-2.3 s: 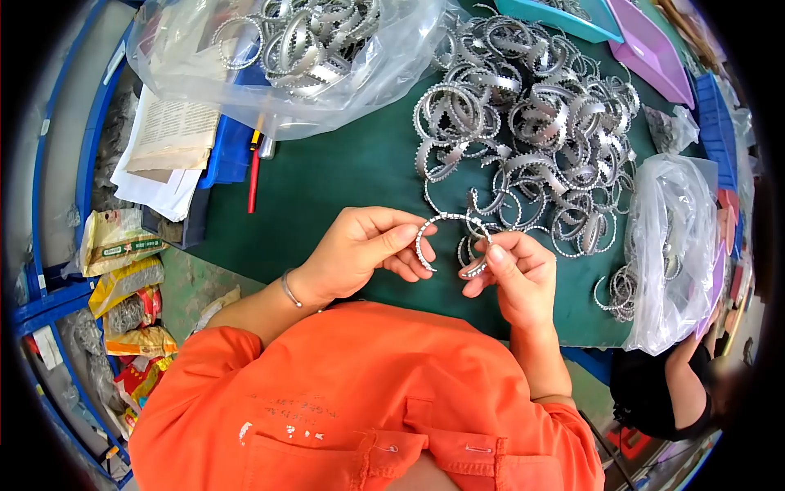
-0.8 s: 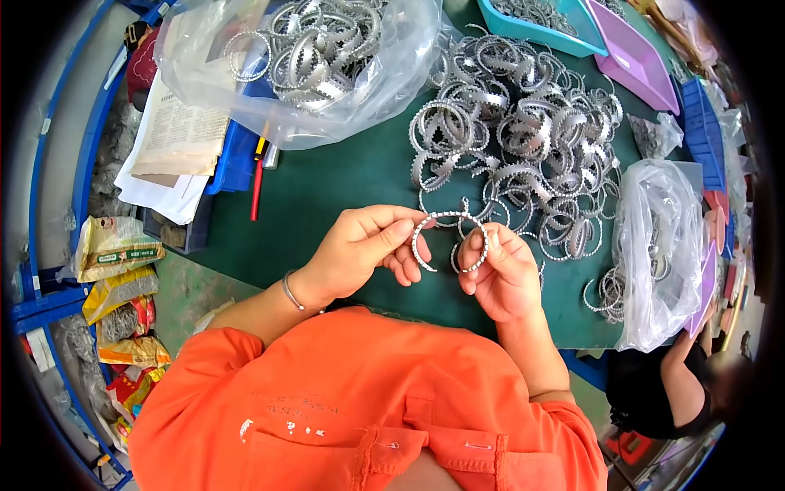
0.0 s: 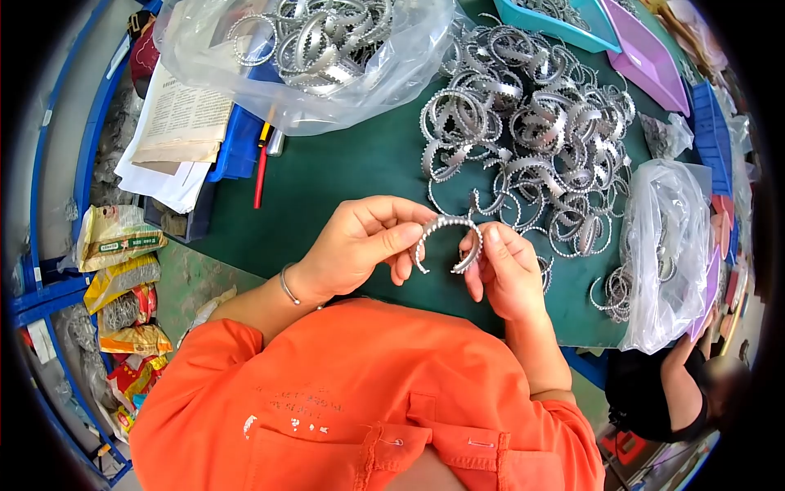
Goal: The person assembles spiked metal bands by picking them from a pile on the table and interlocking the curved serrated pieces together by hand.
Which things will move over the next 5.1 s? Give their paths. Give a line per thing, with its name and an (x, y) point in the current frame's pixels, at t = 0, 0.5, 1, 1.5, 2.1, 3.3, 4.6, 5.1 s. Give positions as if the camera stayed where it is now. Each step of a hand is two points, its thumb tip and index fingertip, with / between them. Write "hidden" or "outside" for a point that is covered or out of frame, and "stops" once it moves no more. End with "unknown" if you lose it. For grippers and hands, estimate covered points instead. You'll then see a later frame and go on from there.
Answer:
serrated silver metal band: (448, 243) (453, 231) (458, 241) (456, 263) hidden hidden hidden hidden
serrated silver metal band: (475, 250) (475, 250) (475, 250) (482, 249) (489, 247) (449, 232) (451, 226) (457, 230)
left hand: (413, 228)/(434, 223) (415, 239)/(421, 194) (418, 255)/(425, 223) (438, 268)/(453, 245) (453, 212)/(478, 207) (420, 218)/(432, 219) (415, 213)/(427, 221) (423, 232)/(437, 227)
right hand: (491, 230)/(469, 246) (482, 255)/(496, 230) (490, 242)/(487, 220) (472, 283)/(478, 264) (486, 276)/(491, 260) (484, 224)/(469, 209) (497, 225)/(497, 209) (440, 256)/(451, 226)

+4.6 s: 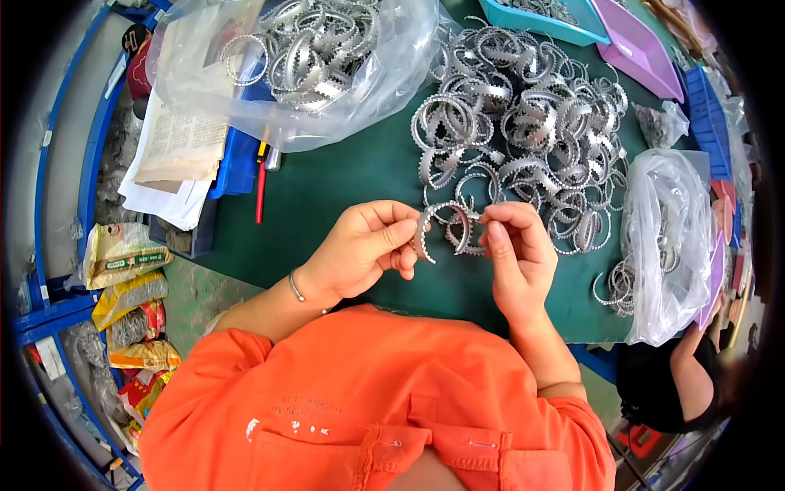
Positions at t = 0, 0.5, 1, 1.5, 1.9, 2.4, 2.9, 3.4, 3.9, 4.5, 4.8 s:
serrated silver metal band: (446, 231) (452, 235) (449, 244) (447, 255) (453, 250) (451, 236) (454, 246) (462, 272) hidden hidden hidden
serrated silver metal band: (467, 233) (467, 233) (467, 233) (467, 233) (467, 233) (467, 233) (467, 233) (467, 233) (475, 233) (442, 243) (447, 243)
left hand: (409, 220)/(422, 227) (418, 238)/(432, 233) (410, 225)/(432, 225) (417, 233)/(435, 240) (414, 229)/(438, 229) (414, 242)/(423, 216) (412, 253)/(414, 230) (440, 296)/(447, 272) (414, 197)/(429, 169) (421, 240)/(426, 236) (408, 221)/(429, 237)
right hand: (491, 227)/(490, 211) (436, 261)/(445, 231) (491, 249)/(476, 243) (492, 226)/(465, 227) (491, 230)/(471, 223) (472, 257)/(473, 249) (481, 257)/(499, 236) (471, 256)/(481, 234) (473, 264)/(477, 255) (483, 255)/(471, 243) (487, 245)/(477, 241)

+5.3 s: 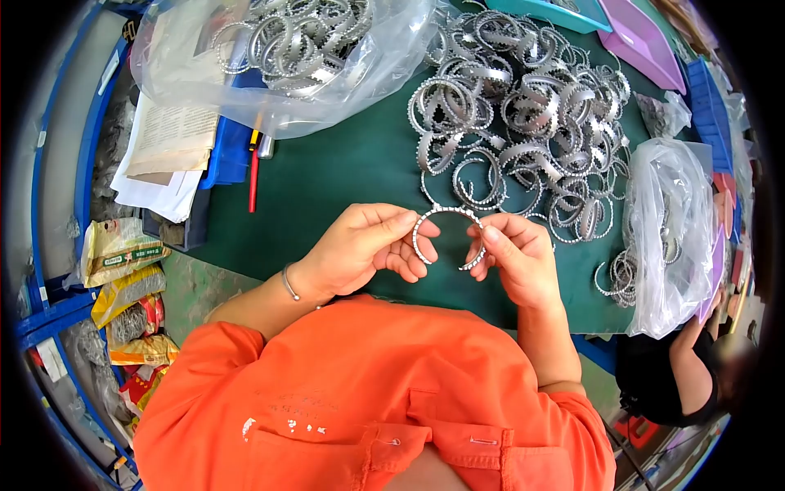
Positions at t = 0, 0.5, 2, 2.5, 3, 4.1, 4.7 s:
serrated silver metal band: (449, 236) (454, 242) (463, 228) (462, 225) (458, 237) hidden hidden
serrated silver metal band: (477, 179) (477, 179) (477, 179) (477, 179) (477, 179) (492, 196) (458, 207)
serrated silver metal band: hidden hidden hidden (484, 177) (484, 177) (520, 177) (470, 266)
left hand: (407, 211)/(430, 229) (411, 221)/(428, 241) (428, 252)/(441, 227) (424, 236)/(440, 214) (415, 238)/(422, 209) (436, 232)/(441, 216) (423, 213)/(433, 197)
right hand: (486, 226)/(472, 231) (490, 235)/(478, 226) (508, 221)/(500, 212) (510, 221)/(490, 212) (489, 256)/(515, 217) (514, 209)/(519, 192) (487, 227)/(490, 207)

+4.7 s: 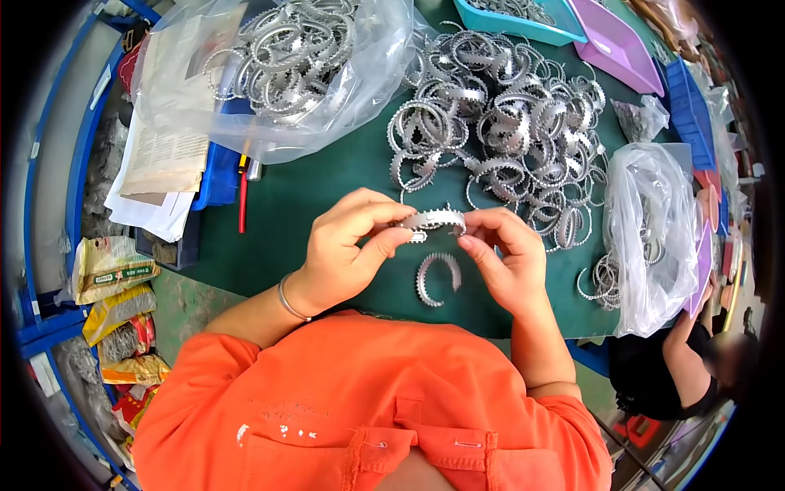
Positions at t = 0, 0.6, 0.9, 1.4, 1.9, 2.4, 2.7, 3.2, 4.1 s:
serrated silver metal band: (434, 223) (430, 249) (433, 245) (438, 243) (446, 239) (432, 229) (447, 232) (445, 233) (433, 237)
left hand: (402, 230)/(411, 214) (404, 240)/(416, 224) (403, 245)/(417, 221) (410, 258)/(421, 227) (410, 244)/(418, 232) (417, 252)/(421, 242) (402, 224)/(420, 222) (402, 228)/(420, 229) (393, 237)/(391, 213)
right hand: (463, 241)/(466, 222) (465, 245)/(460, 232) (457, 267)/(460, 245) (471, 244)/(464, 229) (480, 236)/(470, 229) (463, 232)/(451, 237) (489, 222)/(479, 238) (488, 223)/(475, 236) (472, 251)/(480, 221)

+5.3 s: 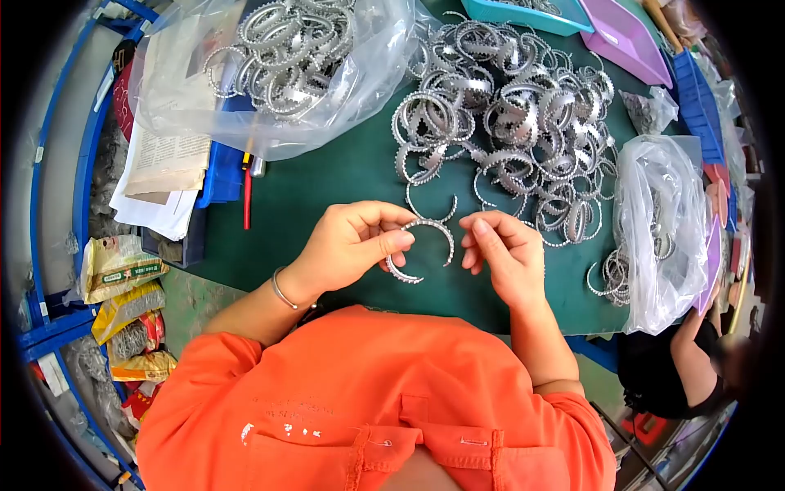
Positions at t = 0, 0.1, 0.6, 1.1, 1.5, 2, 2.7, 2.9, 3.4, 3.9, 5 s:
serrated silver metal band: (421, 250) (423, 251) (434, 242) (449, 238) (446, 241) (454, 228) (454, 229) (451, 228) (455, 236) (450, 251) hidden
serrated silver metal band: (430, 200) (430, 200) (430, 200) (430, 200) (430, 200) (430, 200) (430, 200) (430, 200) (430, 200) (430, 200) (438, 251)
left hand: (406, 234)/(414, 223) (407, 234)/(416, 225) (420, 252)/(428, 217) (409, 240)/(423, 234) (403, 241)/(417, 240) (400, 217)/(412, 203) (407, 223)/(430, 227) (405, 220)/(428, 222) (411, 240)/(417, 214) (412, 255)/(414, 235) (415, 240)/(420, 237)
right hand: (479, 222)/(464, 225) (478, 225)/(461, 225) (464, 229)/(454, 229) (487, 221)/(472, 230) (487, 227)/(483, 223) (498, 218)/(481, 227) (500, 220)/(483, 230) (494, 219)/(477, 226) (487, 246)/(492, 216) (480, 258)/(486, 246) (489, 233)/(464, 230)

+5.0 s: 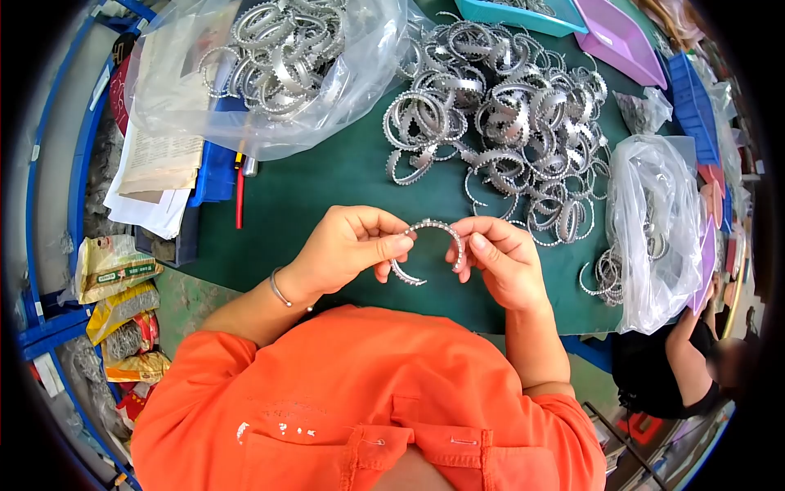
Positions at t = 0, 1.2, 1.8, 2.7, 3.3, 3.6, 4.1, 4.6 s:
serrated silver metal band: (428, 250) (429, 229) (443, 227) (438, 233) (438, 233) (455, 245) (448, 239) hidden
left hand: (405, 239)/(410, 236) (413, 237)/(426, 238) (401, 224)/(419, 218) (394, 221)/(416, 219) (392, 233)/(396, 208) (412, 255)/(420, 240) (422, 262)/(427, 233) (387, 171)/(402, 149)
right hand: (479, 232)/(454, 229) (432, 249)/(433, 239) (486, 213)/(470, 220) (480, 216)/(458, 231) (477, 247)/(487, 213) (478, 245)/(480, 224) (478, 253)/(481, 237) (515, 280)/(517, 263)

